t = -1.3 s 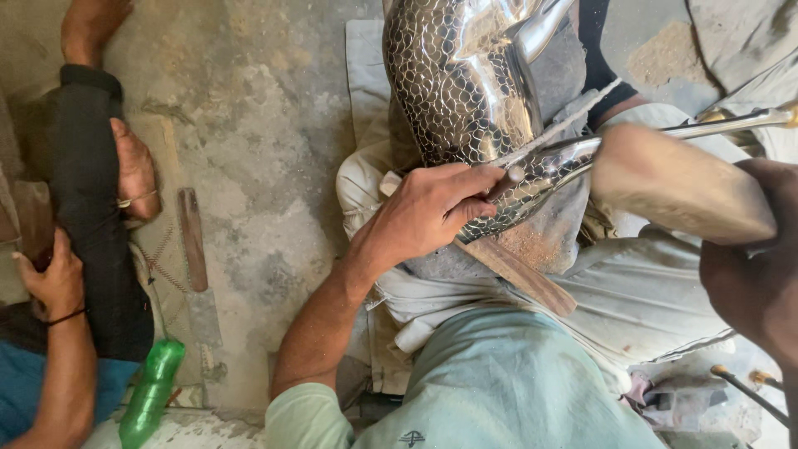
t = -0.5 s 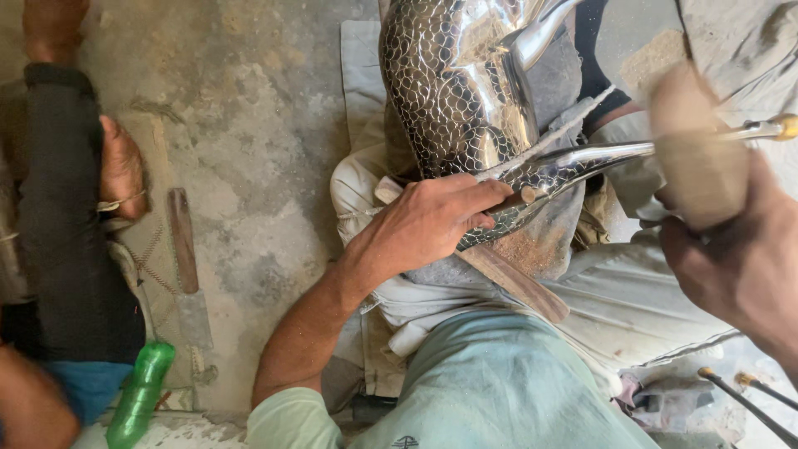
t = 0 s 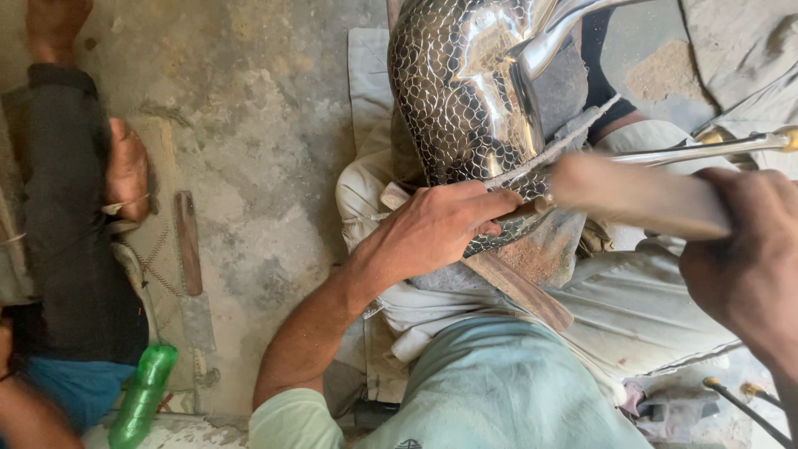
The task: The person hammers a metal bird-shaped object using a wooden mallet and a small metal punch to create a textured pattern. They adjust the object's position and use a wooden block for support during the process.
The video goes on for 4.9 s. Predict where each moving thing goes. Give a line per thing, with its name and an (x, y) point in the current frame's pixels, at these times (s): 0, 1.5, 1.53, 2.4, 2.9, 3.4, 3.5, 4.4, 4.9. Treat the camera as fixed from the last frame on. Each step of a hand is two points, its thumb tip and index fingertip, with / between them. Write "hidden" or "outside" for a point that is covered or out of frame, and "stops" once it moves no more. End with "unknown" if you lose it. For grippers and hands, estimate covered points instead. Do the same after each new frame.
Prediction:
wooden mallet stick: (661, 202) (727, 223) (765, 235) (769, 216) (655, 214) (723, 204) (649, 212) outside outside
small metal punch: (526, 207) (538, 209) (539, 209) (528, 198) (532, 206) (534, 204) (525, 207) (361, 217) (383, 253)
left hand: (497, 228)/(521, 199) (487, 220)/(529, 197) (487, 220)/(530, 196) (503, 214)/(526, 184) (500, 223)/(525, 197) (499, 222)/(531, 192) (500, 222)/(531, 193) (404, 227)/(385, 210) (415, 266)/(395, 244)
right hand: (677, 238)/(688, 199) (698, 244)/(735, 204) (697, 244)/(747, 200) (703, 253)/(725, 224) (676, 231)/(707, 194) (684, 236)/(710, 195) (683, 235)/(710, 192) (739, 303)/(771, 302) (730, 282)/(756, 277)

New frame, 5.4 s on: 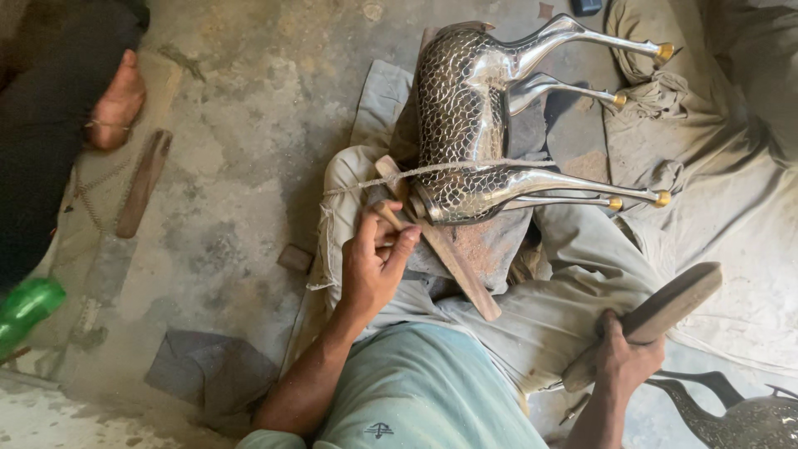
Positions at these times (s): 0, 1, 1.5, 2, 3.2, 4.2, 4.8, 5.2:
wooden mallet stick: (646, 322) (514, 98) (518, 122) (522, 120) (549, 138) (546, 134) (542, 149) (558, 145)
left hand: (412, 232)/(399, 207) (469, 178)/(456, 180) (471, 184)/(463, 184) (475, 187)/(465, 177) (482, 186)/(471, 172) (486, 201)/(479, 191) (483, 201)/(477, 191) (484, 193)/(475, 185)
right hand: (608, 306)/(634, 311) (550, 89)/(517, 42) (561, 120)/(534, 76) (551, 118)/(534, 74) (614, 163)/(565, 102) (610, 149)/(578, 87) (610, 151)/(573, 98) (617, 167)/(573, 108)

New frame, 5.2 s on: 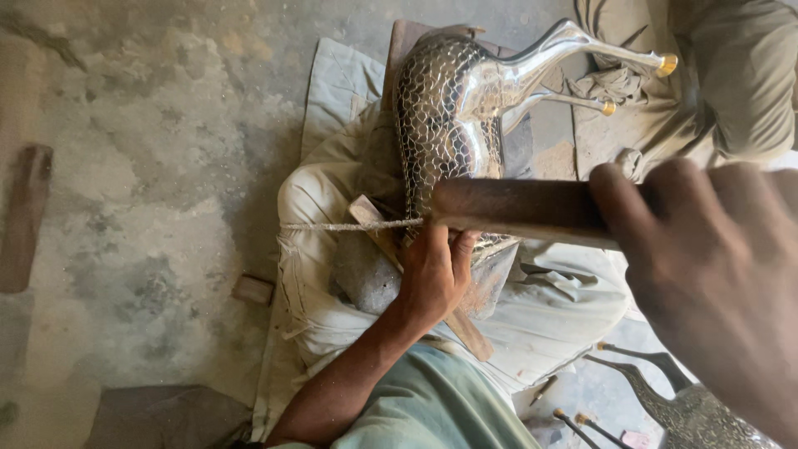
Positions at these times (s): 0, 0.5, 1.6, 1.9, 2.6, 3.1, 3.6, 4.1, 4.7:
wooden mallet stick: (580, 213) (571, 216) (585, 232) (619, 213) (603, 231) (593, 247) (586, 253) (586, 258) (650, 275)
small metal punch: hidden hidden hidden (460, 231) hidden hidden (470, 246) (464, 249) (463, 250)
left hand: (475, 232)/(462, 219) (465, 238)/(456, 223) (461, 237)/(456, 224) (481, 246)/(470, 228) (474, 249)/(468, 229) (469, 246)/(464, 217) (474, 262)/(475, 240) (473, 264)/(469, 242) (471, 262)/(477, 241)
right hand: (647, 247)/(603, 176) (644, 233)/(615, 167) (646, 259)/(622, 209) (673, 256)/(678, 200) (646, 252)/(644, 197) (648, 282)/(642, 239) (610, 287)/(641, 267) (603, 304)/(630, 262) (619, 288)/(645, 269)

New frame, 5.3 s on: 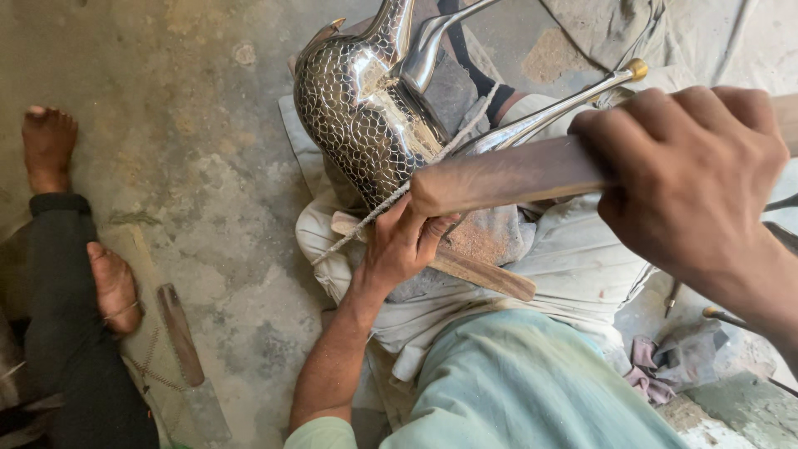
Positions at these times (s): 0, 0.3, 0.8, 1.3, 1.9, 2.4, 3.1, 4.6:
wooden mallet stick: (580, 162) (576, 165) (567, 169) (582, 170) (574, 172) (578, 171) (582, 173) (609, 201)
small metal punch: (435, 212) (437, 212) (440, 214) hidden hidden hidden hidden (390, 235)
left hand: (452, 220)/(443, 195) (453, 220)/(443, 200) (454, 223)/(446, 201) (450, 225)/(445, 210) (449, 225)/(445, 211) (451, 226)/(449, 206) (452, 227)/(448, 206) (414, 235)/(404, 223)
right hand: (610, 164)/(593, 129) (593, 176)/(589, 135) (596, 176)/(587, 129) (600, 174)/(594, 137) (592, 179)/(585, 140) (600, 175)/(584, 135) (603, 184)/(588, 140) (640, 213)/(642, 183)

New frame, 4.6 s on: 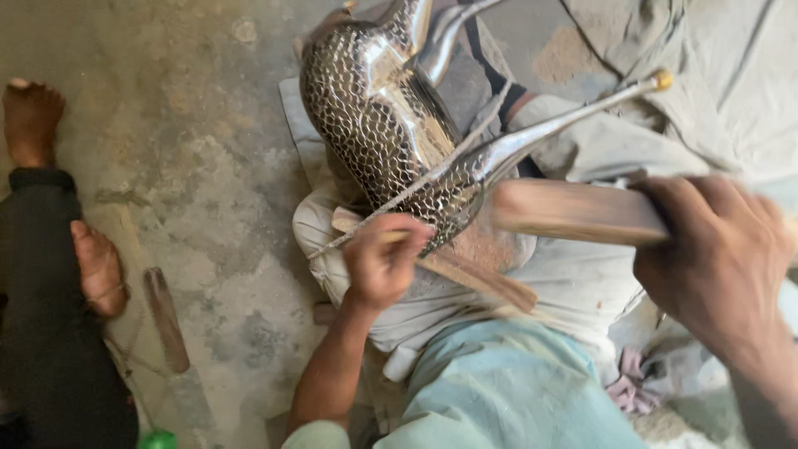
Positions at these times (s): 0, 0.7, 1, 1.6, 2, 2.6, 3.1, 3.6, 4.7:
wooden mallet stick: (623, 215) (654, 206) (653, 210) (650, 214) (604, 169) (569, 215) (557, 215) (540, 222) (545, 239)
small metal punch: (394, 236) (374, 275) (372, 281) (374, 267) (396, 250) hidden hidden hidden hidden
left hand: (419, 237)/(410, 224) (393, 276)/(380, 260) (403, 282)/(374, 267) (404, 264)/(376, 252) (421, 238)/(397, 238) (428, 247)/(416, 243) (430, 240)/(422, 232) (428, 239)/(423, 233) (432, 233)/(422, 231)
right hand: (654, 229)/(660, 198) (619, 220)/(637, 217) (616, 225)/(629, 219) (616, 234)/(628, 229) (598, 207)/(627, 168) (490, 227)/(478, 199) (505, 226)/(492, 195) (513, 227)/(493, 197) (515, 232)/(495, 202)

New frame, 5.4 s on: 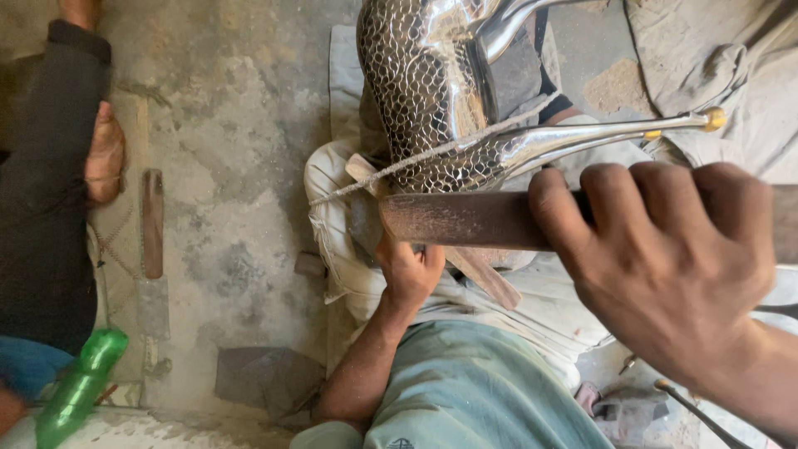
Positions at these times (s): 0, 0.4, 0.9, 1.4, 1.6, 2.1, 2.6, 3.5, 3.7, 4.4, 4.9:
wooden mallet stick: (592, 222) (572, 232) (566, 248) (592, 241) (591, 249) (592, 251) (594, 249) (573, 246) (525, 289) (620, 247) (596, 202)
small metal punch: hidden (429, 229) (418, 241) (433, 225) (432, 227) (433, 229) (435, 231) (419, 236) (415, 237) (380, 228) (354, 222)
left hand: (436, 227)/(424, 217) (445, 228)/(443, 221) (448, 225)/(437, 229) (450, 230)/(442, 234) (443, 226)/(426, 234) (445, 233)/(430, 227) (448, 232)/(431, 227) (449, 239)/(427, 224) (442, 227)/(423, 224) (444, 213)/(445, 214) (390, 226)/(361, 215)
right hand: (556, 201)/(556, 173) (552, 217)/(543, 182) (540, 234)/(534, 210) (554, 228)/(551, 200) (561, 233)/(551, 204) (567, 230)/(560, 202) (566, 230)/(563, 198) (599, 232)/(600, 189) (536, 227)/(539, 198) (524, 236)/(533, 204) (627, 225)/(633, 167)

